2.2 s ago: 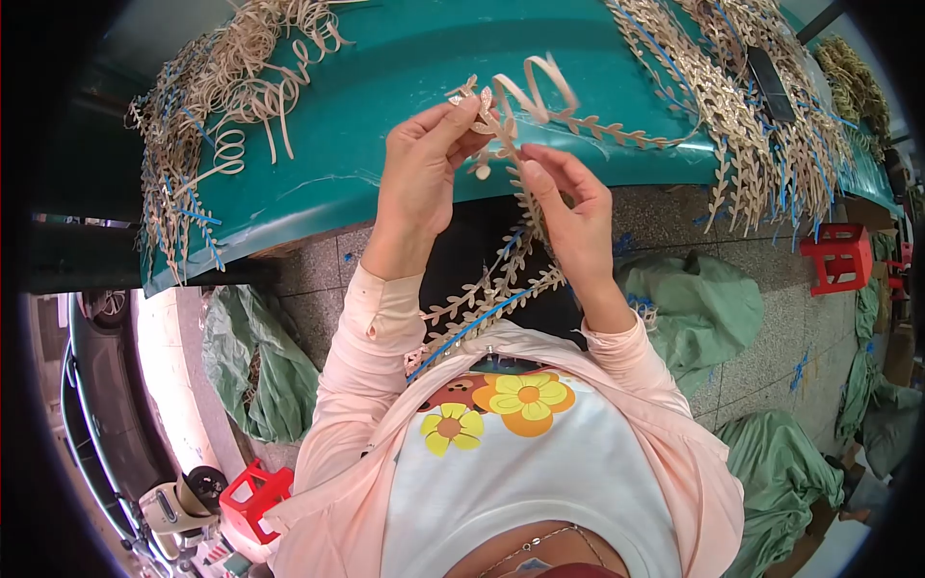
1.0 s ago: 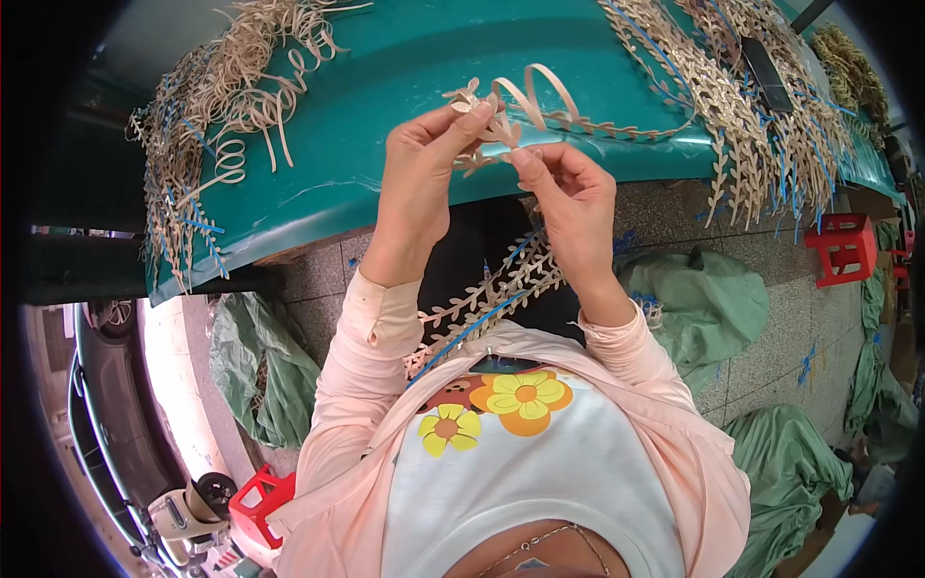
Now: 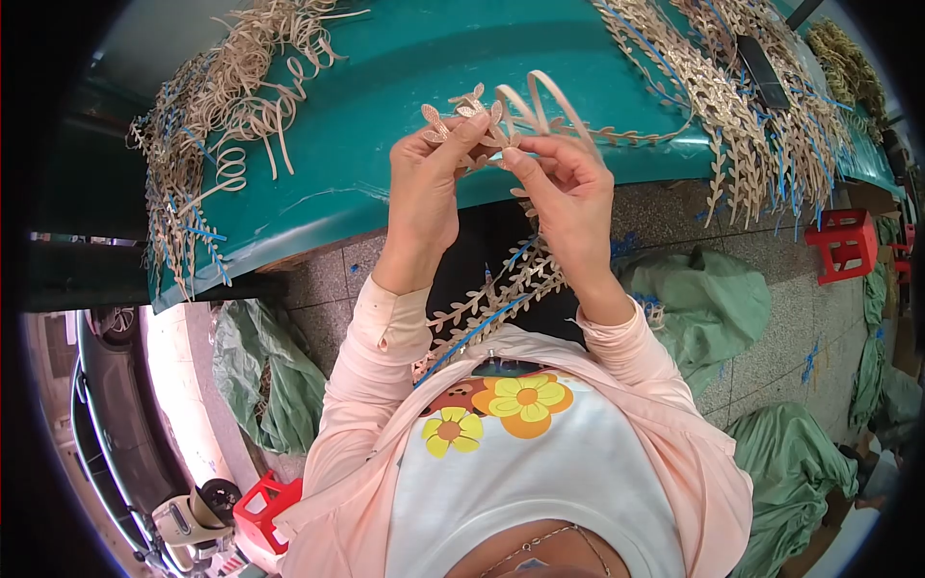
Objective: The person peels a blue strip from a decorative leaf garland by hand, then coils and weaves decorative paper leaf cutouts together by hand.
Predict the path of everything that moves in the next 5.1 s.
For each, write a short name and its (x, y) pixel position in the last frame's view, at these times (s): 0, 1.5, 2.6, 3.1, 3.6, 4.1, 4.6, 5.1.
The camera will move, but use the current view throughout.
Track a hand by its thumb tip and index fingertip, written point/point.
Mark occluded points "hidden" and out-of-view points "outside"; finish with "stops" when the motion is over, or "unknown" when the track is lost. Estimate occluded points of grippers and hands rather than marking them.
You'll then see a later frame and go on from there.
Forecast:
beige leaf garland with curled strip: (484, 129) (462, 145) (467, 124) (455, 123) (458, 130) (467, 155) (456, 132) (458, 128)
left hand: (475, 117)/(488, 124) (435, 103)/(441, 111) (480, 131)/(486, 140) (445, 106)/(457, 104) (442, 102)/(460, 103) (446, 109)/(464, 116) (449, 119)/(462, 122) (449, 114)/(462, 113)
right hand: (513, 157)/(516, 142) (507, 176)/(513, 163) (499, 149)/(494, 136) (497, 161)/(490, 152) (502, 166)/(503, 153) (504, 173)/(503, 162) (505, 160)/(503, 141) (510, 157)/(488, 164)

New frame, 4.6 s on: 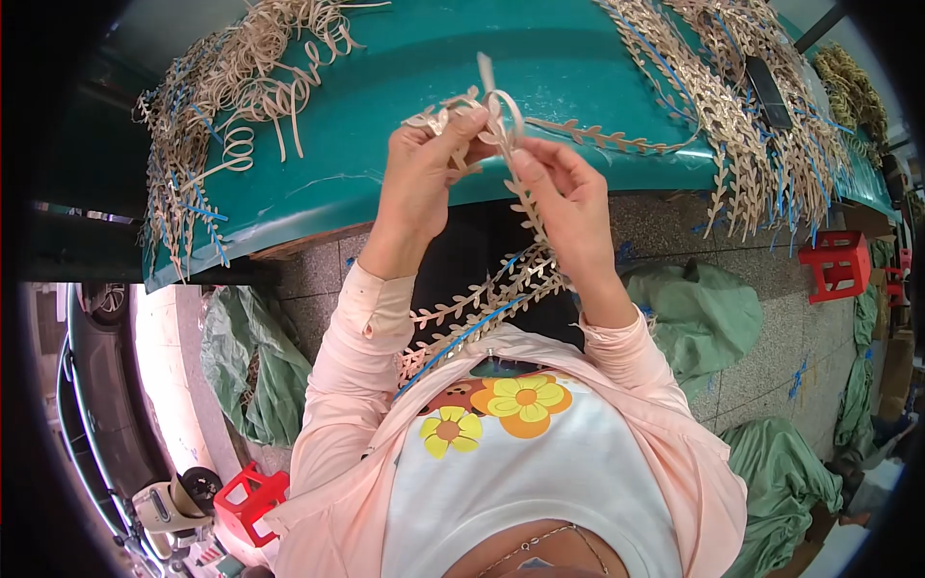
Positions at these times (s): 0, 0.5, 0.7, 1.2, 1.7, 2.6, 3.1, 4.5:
beige leaf garland with curled strip: (480, 124) (482, 121) (481, 123) (484, 148) (488, 151) (472, 133) (481, 146) (480, 141)
right hand: (526, 155)/(522, 137) (530, 152)/(506, 159) (523, 157)/(500, 162) (520, 174)/(522, 167) (518, 184)/(519, 166) (535, 148)/(533, 134) (517, 172)/(518, 166) (522, 167)/(527, 152)

